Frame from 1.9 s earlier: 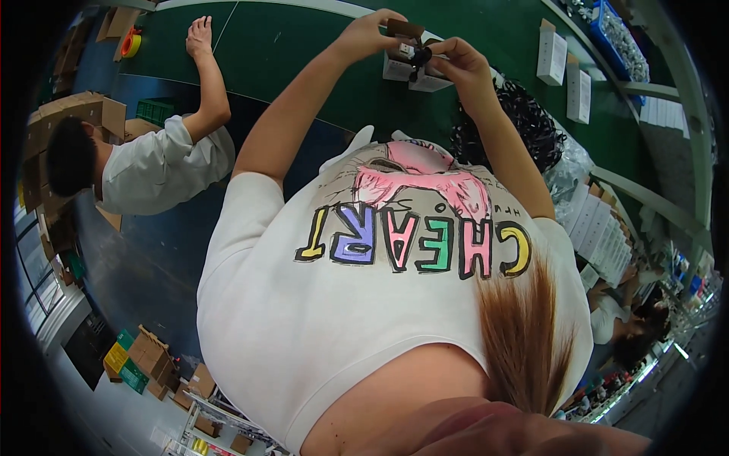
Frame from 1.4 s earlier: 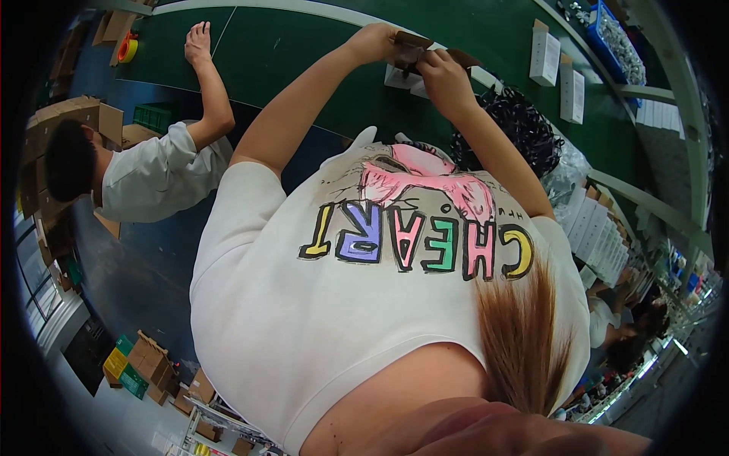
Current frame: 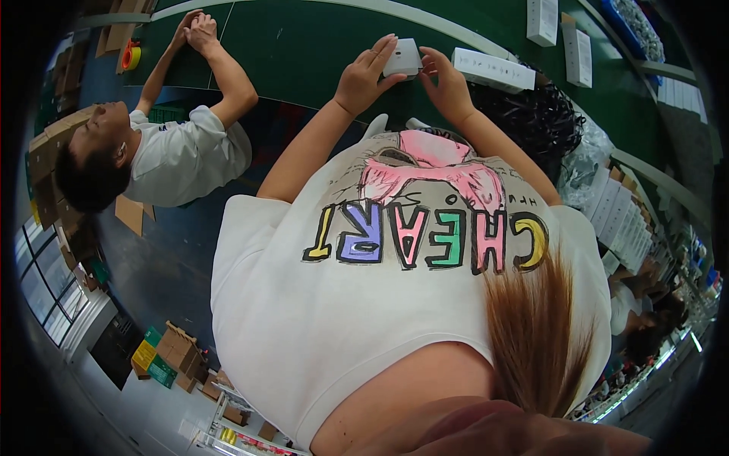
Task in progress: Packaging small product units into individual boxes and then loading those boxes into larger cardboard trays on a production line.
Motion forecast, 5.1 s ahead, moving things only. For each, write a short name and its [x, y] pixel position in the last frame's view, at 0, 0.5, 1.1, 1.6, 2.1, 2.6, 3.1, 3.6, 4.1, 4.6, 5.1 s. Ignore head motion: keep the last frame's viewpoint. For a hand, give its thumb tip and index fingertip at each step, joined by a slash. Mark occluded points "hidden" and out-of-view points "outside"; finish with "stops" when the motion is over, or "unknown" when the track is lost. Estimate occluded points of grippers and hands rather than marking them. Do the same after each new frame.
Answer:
white mini fan box: [402, 58] [410, 60] [361, 39] [295, 21] stops
white mini fan box: [493, 71] [493, 71] [497, 63] [483, 52] [399, 29] [477, 18] stops
black lanyard: hidden hidden hidden hidden hidden [575, 66] [586, 79] [597, 94] [496, 63] [517, 61] [534, 80]
white USB cable: hidden hidden hidden hidden hidden hidden hidden hidden hidden [579, 102] [547, 77]
left hand: [397, 69]/[399, 46] [402, 74]/[401, 46] [347, 32]/[329, 18] [443, 51]/[448, 11] [394, 52]/[392, 27] [402, 2]/outside [636, 37]/[622, 50] [604, 120]/[620, 113] [514, 81]/[498, 75] [520, 38]/[518, 39] [546, 68]/[552, 53]
right hand: [422, 79]/[422, 52] [426, 78]/[430, 52] [497, 78]/[504, 65] [506, 69]/[510, 63] [514, 88]/[509, 76] [588, 77]/[579, 70] [681, 153]/[683, 142] [646, 134]/[648, 117] [562, 149]/[562, 153] [583, 123]/[582, 106] [544, 84]/[539, 62]

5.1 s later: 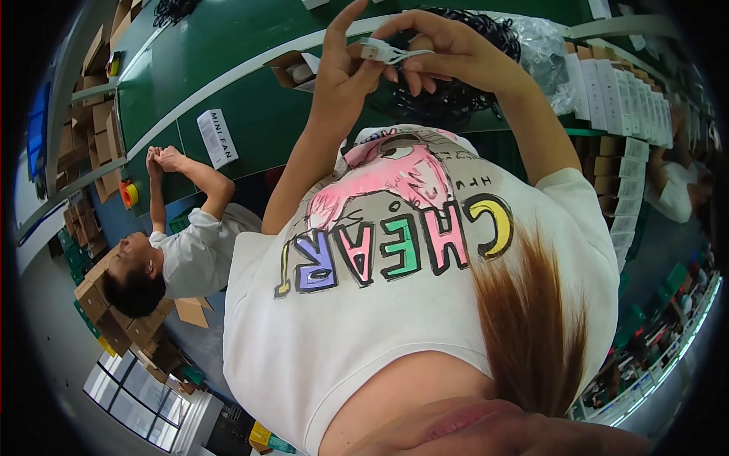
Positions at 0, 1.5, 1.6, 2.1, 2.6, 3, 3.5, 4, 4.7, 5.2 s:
white mini fan box: [296, 71] [296, 71] [296, 71] [333, 92] [322, 103] [321, 100] [321, 98] [318, 102] [287, 142] [168, 103]
black lanyard: [382, 66] [347, 106] [346, 94] [339, 82] hidden hidden hidden hidden hidden hidden
white USB cable: [390, 52] [335, 115] [333, 101] [328, 89] hidden hidden hidden hidden hidden hidden
left hand: [380, 46]/[378, 24] [342, 108]/[362, 111] [326, 98]/[341, 97] [331, 84]/[332, 74] [336, 84]/[335, 77] [334, 87]/[324, 70] [345, 92]/[333, 73] [351, 97]/[319, 77] [312, 128]/[300, 106] [497, 360]/[576, 338]
right hand: [391, 63]/[370, 49] [354, 102]/[355, 99] [352, 93]/[352, 89] [349, 81]/[346, 80] [350, 99]/[338, 92] [370, 92]/[356, 79] [367, 87]/[350, 66] [371, 90]/[349, 80] [412, 108]/[401, 100] [419, 92]/[413, 87]

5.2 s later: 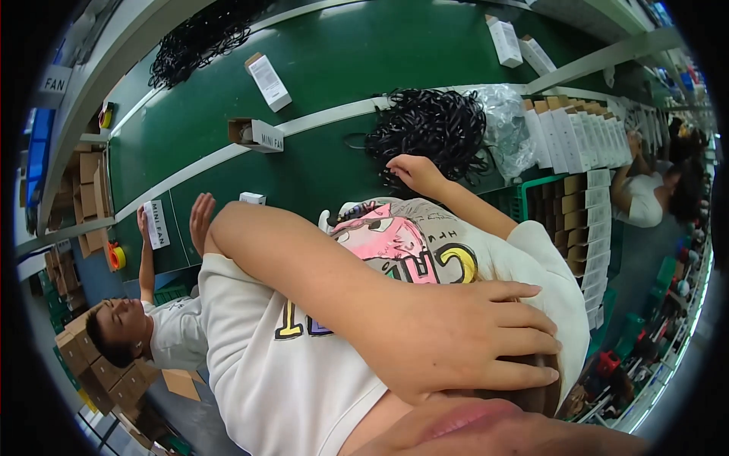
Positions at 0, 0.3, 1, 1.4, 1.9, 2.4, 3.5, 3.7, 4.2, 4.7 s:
white mini fan box: [503, 42] [503, 42] [485, 27] [446, 40] [429, 54] [373, 55] [308, 95] [308, 78] [310, 106] [294, 121]
white mini fan box: [538, 56] [538, 56] [538, 56] [549, 20] [487, 17] [425, 28] [330, 112] [345, 91] [348, 94] [323, 123]
left hand: [474, 395]/[546, 364] [537, 286]/[567, 270] [611, 214]/[622, 202] [401, 160]/[406, 155] [417, 109]/[404, 95] [397, 79]/[371, 79] [326, 127]/[314, 101] [322, 84]/[314, 70] [304, 91]/[307, 87] [309, 137]/[309, 132]
right hand: [399, 170]/[393, 167] [458, 118]/[454, 111] [479, 47]/[495, 43] [495, 42]/[505, 36] [449, 47]/[454, 43] [403, 65]/[401, 62] [361, 138]/[353, 111] [361, 132]/[359, 108] [350, 134]/[355, 109] [349, 149]/[344, 121]

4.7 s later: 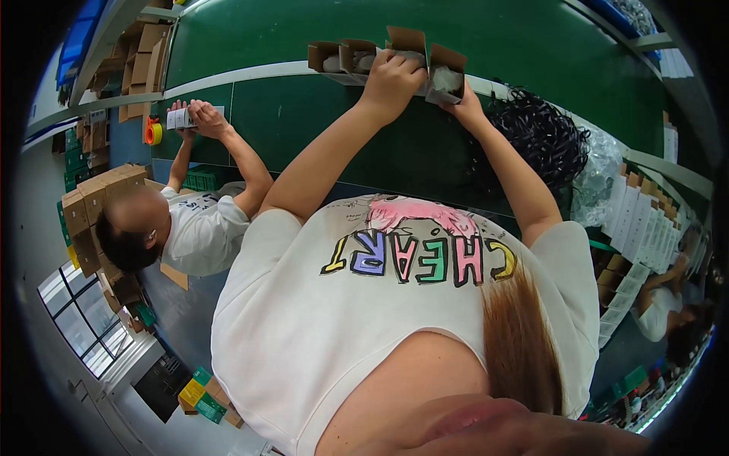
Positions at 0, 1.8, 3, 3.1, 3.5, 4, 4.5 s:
white mini fan box: [407, 56] hidden [363, 103] stops
white mini fan box: [445, 78] hidden [395, 99] stops
black lanyard: hidden [577, 144] hidden hidden [542, 143] [466, 171] [418, 191]
white USB cable: hidden hidden hidden [588, 153] [569, 161] [460, 191] [411, 210]
left hand: [417, 80]/[419, 75] [620, 147]/[647, 83] [510, 152]/[504, 160] [505, 140]/[503, 150] [533, 144]/[560, 118] [454, 153]/[443, 152] [410, 170]/[405, 167]

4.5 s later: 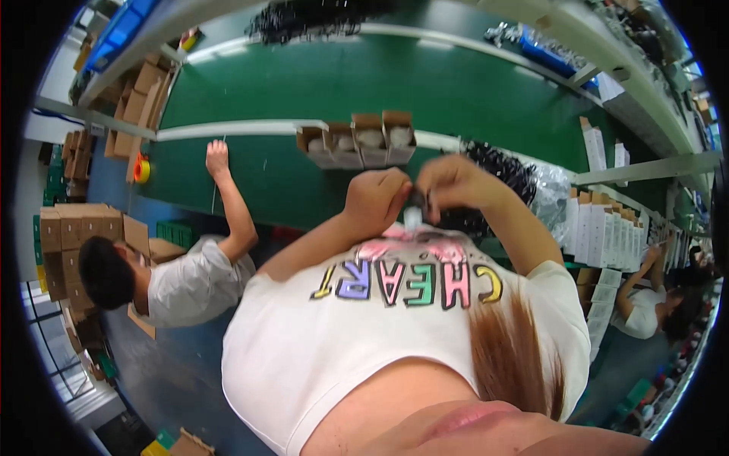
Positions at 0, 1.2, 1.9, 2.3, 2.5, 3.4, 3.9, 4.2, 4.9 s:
white mini fan box: [316, 145] [323, 145] [325, 140] [317, 160] [318, 158] [320, 152] [292, 123] [249, 110] [249, 110]
black lanyard: [418, 201] [319, 142] hidden hidden hidden hidden hidden hidden hidden
white USB cable: [412, 219] [307, 152] hidden hidden hidden hidden hidden hidden hidden
black lanyard: hidden hidden hidden hidden hidden hidden [479, 159] [502, 115] [528, 126]
left hand: [410, 183]/[405, 181] [320, 139]/[328, 131] [334, 134]/[335, 131] [323, 153]/[331, 147] [328, 165]/[334, 154] [338, 165]/[322, 141] [291, 120]/[276, 106] [339, 107]/[327, 81] [506, 118]/[499, 129]
right hand: [428, 196]/[426, 191] [326, 142]/[317, 132] [345, 153]/[336, 149] [355, 172]/[347, 159] [355, 173]/[343, 158] [363, 168]/[355, 157] [480, 163]/[483, 153] [514, 109]/[508, 107] unknown

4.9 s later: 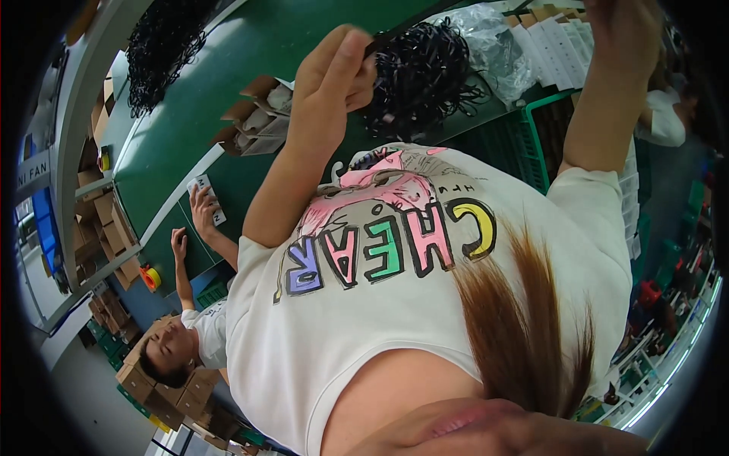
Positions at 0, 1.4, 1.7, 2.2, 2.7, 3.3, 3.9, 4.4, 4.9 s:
white mini fan box: [237, 139] [237, 139] [237, 139] [237, 139] [237, 139] [237, 139] [276, 162] [272, 158] [274, 176]
black lanyard: [401, 27] [361, 91] [356, 102] [350, 118] [272, 92] [296, 150] [270, 149] hidden hidden
white USB cable: hidden [474, 54] [361, 111] [356, 111] [271, 79] [290, 168] [259, 150] hidden hidden
left hand: [366, 42]/[373, 58] [369, 99]/[370, 73] [352, 112]/[340, 73] [345, 128]/[345, 131] [302, 112]/[300, 115] [295, 152]/[305, 142] [275, 143]/[273, 128] [282, 138]/[284, 130] [284, 151]/[286, 145]

